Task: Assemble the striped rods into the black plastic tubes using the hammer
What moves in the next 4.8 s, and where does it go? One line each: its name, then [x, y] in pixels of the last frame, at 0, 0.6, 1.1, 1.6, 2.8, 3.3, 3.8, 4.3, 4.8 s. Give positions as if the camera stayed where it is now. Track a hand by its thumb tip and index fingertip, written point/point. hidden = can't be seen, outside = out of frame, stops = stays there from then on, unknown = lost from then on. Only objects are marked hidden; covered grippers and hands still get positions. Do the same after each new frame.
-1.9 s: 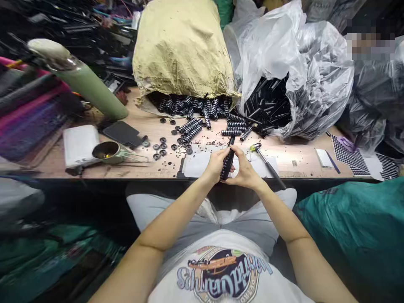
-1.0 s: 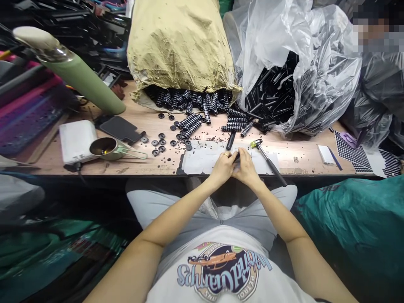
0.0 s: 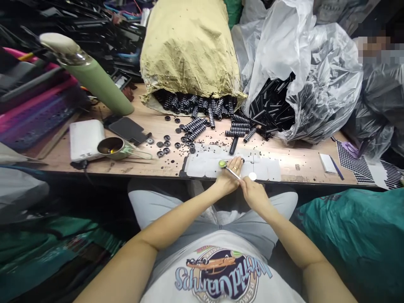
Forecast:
small hammer with yellow-green tip: [237, 177] [261, 167] [268, 169] [268, 169] [268, 169] [270, 159] [235, 170] [261, 166] [262, 171]
striped black rod: [198, 132] [197, 129] [219, 148] [221, 157] [232, 160] [232, 159] [230, 161] [228, 181] hidden
black plastic tube: [234, 146] [234, 146] [229, 152] [235, 159] [236, 157] [235, 157] [230, 158] [228, 178] hidden
left hand: [240, 171]/[244, 159] [207, 127]/[205, 124] [231, 153]/[226, 152] [227, 140]/[230, 141] [235, 162]/[236, 149] [230, 160]/[237, 156] [240, 173]/[242, 159] [225, 138]/[226, 138] [211, 126]/[213, 125]
right hand: [240, 179]/[240, 184] [247, 157]/[247, 153] [233, 151]/[233, 140] [229, 173]/[235, 146] [227, 169]/[236, 148] [268, 163]/[264, 166] [233, 169]/[234, 170] [261, 164]/[263, 168] [263, 131]/[260, 130]

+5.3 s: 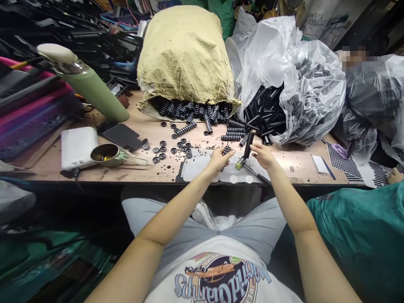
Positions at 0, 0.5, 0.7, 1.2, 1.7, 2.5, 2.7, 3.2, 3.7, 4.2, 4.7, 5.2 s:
small hammer with yellow-green tip: [255, 173] [255, 173] [255, 173] [255, 173] [255, 173] [249, 163] [230, 177] [247, 176] [251, 181] stops
striped black rod: [225, 151] [228, 158] [225, 161] [224, 169] [227, 166] [220, 170] [221, 173] [223, 189] hidden hidden hidden hidden
black plastic tube: [249, 145] [239, 152] [238, 157] [228, 166] [230, 163] [220, 168] [221, 170] [223, 187] hidden hidden hidden hidden
striped black rod: [186, 130] [186, 130] [186, 130] [186, 130] [186, 130] [186, 130] [186, 130] [185, 127] [209, 138] [228, 154] [223, 165] [221, 168]
black plastic tube: hidden hidden hidden hidden hidden hidden hidden hidden [252, 146] [234, 158] [229, 166] [224, 166]
left hand: [237, 151]/[231, 153] [236, 157]/[233, 160] [228, 150]/[232, 149] [230, 150]/[230, 156] [229, 168]/[230, 156] [236, 177]/[234, 163] [233, 175]/[235, 163] [202, 124]/[198, 122] [217, 141]/[216, 141] [236, 153]/[233, 151] [226, 150]/[228, 153] [225, 152]/[229, 158]
right hand: [246, 147]/[245, 149] [241, 143]/[230, 156] [228, 170]/[241, 141] [222, 182]/[227, 148] [226, 176]/[231, 154] [246, 169]/[243, 174] [228, 178]/[229, 180] [249, 167]/[251, 169] [254, 149]/[253, 149] [230, 172]/[234, 142] [220, 186]/[232, 148] [216, 185]/[227, 149]

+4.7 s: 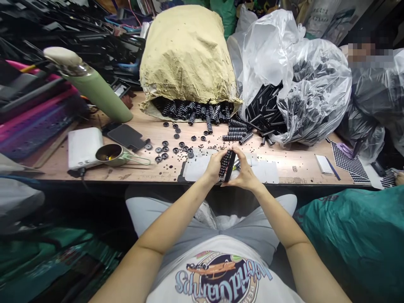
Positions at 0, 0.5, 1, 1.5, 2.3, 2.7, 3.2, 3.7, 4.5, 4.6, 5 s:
small hammer with yellow-green tip: [252, 181] [252, 181] [249, 177] [249, 174] [221, 181] [253, 166] [258, 171] stops
striped black rod: [224, 165] [222, 168] [225, 165] [226, 165] [222, 170] [233, 209] hidden hidden hidden hidden hidden
black plastic tube: [230, 166] [226, 165] [228, 163] [230, 163] [222, 167] [235, 208] hidden hidden hidden hidden hidden
striped black rod: hidden hidden hidden [208, 125] [208, 125] [208, 125] [210, 137] [225, 150] [223, 164] [223, 166] [224, 169]
black plastic tube: hidden hidden hidden hidden hidden hidden [258, 131] [233, 151] [228, 166] stops
left hand: [228, 149]/[230, 153] [227, 151]/[231, 157] [222, 167]/[228, 161] [224, 169]/[231, 163] [234, 174]/[237, 161] [228, 146]/[225, 145] [216, 141]/[212, 140] [235, 150]/[231, 152] [225, 147]/[230, 151] [226, 148]/[229, 154] [229, 149]/[232, 157]
right hand: [221, 186]/[234, 147] [217, 185]/[229, 149] [241, 175]/[247, 169] [249, 175]/[251, 179] [225, 179]/[229, 179] [255, 165]/[257, 169] [262, 134]/[260, 131] [240, 140]/[240, 139] [221, 185]/[229, 146] stops

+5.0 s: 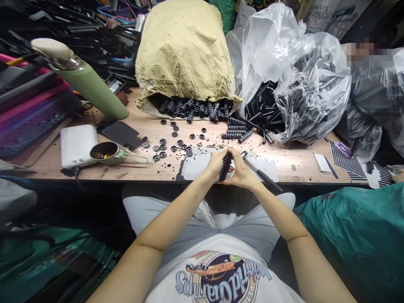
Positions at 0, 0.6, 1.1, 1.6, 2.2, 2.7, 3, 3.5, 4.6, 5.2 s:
small hammer with yellow-green tip: [260, 173] [257, 170] [253, 164] [249, 162] [255, 172] stops
striped black rod: [223, 167] [225, 165] [223, 167] [232, 175] hidden hidden hidden hidden hidden hidden
black plastic tube: [227, 165] [229, 163] [225, 165] [234, 173] hidden hidden hidden hidden hidden hidden
striped black rod: hidden hidden hidden hidden [218, 109] [221, 143] [223, 154] [220, 168] [224, 169] [223, 171]
black plastic tube: hidden hidden hidden hidden hidden [238, 142] [235, 146] [229, 163] [229, 169] [227, 170]
left hand: [228, 148]/[232, 156] [225, 167]/[231, 161] [234, 174]/[234, 161] [236, 173]/[236, 171] [221, 114]/[221, 100] [232, 145]/[228, 142] [236, 156]/[227, 160] [224, 153]/[229, 153] [229, 150]/[232, 153] [229, 152]/[231, 160]
right hand: [220, 181]/[226, 147] [254, 171]/[258, 169] [252, 170]/[249, 175] [251, 165]/[251, 170] [254, 140]/[255, 137] [242, 138]/[237, 139] [233, 159]/[237, 135] [223, 180]/[233, 146] [223, 191]/[234, 149] [220, 190]/[228, 153]

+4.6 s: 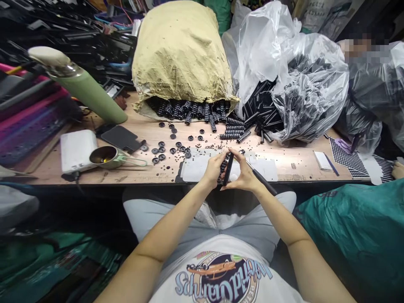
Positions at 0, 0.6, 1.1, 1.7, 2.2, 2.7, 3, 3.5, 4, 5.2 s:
small hammer with yellow-green tip: [256, 173] [256, 173] [255, 173] [253, 175] [238, 166] [252, 171] [252, 171] [252, 171] [252, 171] [256, 164]
striped black rod: hidden hidden hidden hidden hidden [207, 132] [209, 135] [220, 156] [218, 164] [221, 164]
black plastic tube: hidden hidden hidden hidden hidden [263, 136] [261, 136] [232, 155] [226, 163] [224, 162]
left hand: [227, 151]/[231, 153] [227, 152]/[230, 160] [228, 168]/[231, 158] [229, 174]/[234, 165] [230, 174]/[234, 166] [215, 124]/[212, 124] [217, 136]/[212, 136] [234, 159]/[227, 162] [222, 147]/[226, 151] [221, 167]/[227, 162]
right hand: [222, 191]/[232, 149] [220, 190]/[227, 153] [228, 174]/[235, 156] [252, 176]/[252, 181] [239, 171]/[240, 175] [256, 146]/[260, 144] [261, 142]/[262, 139] [235, 161]/[235, 143] [220, 183]/[229, 144] [256, 166]/[255, 169]

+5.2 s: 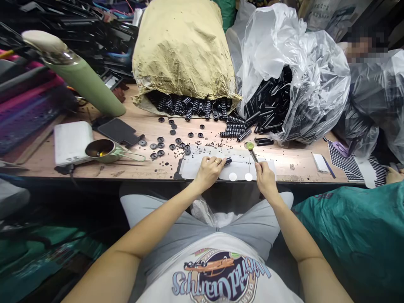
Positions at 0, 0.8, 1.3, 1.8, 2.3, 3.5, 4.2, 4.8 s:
small hammer with yellow-green tip: [256, 163] [234, 164] [250, 165] [253, 170] [253, 170] [253, 170] [249, 163] [254, 161]
black plastic tube: [224, 161] [217, 165] hidden hidden hidden hidden hidden hidden
striped black rod: hidden hidden [205, 107] [213, 128] [224, 159] [224, 163] [220, 166] [219, 194]
black plastic tube: [264, 143] [264, 143] [264, 143] [253, 133] [235, 152] [228, 159] [220, 164] [220, 192]
left hand: [220, 165]/[227, 160] [230, 171]/[233, 164] [212, 106]/[207, 100] unknown
right hand: [255, 165]/[255, 168] [233, 166]/[235, 171] [248, 158]/[251, 157] [254, 139]/[254, 138] [230, 168]/[237, 135] [227, 171]/[233, 154] [247, 169]/[243, 174] [253, 161]/[256, 165]

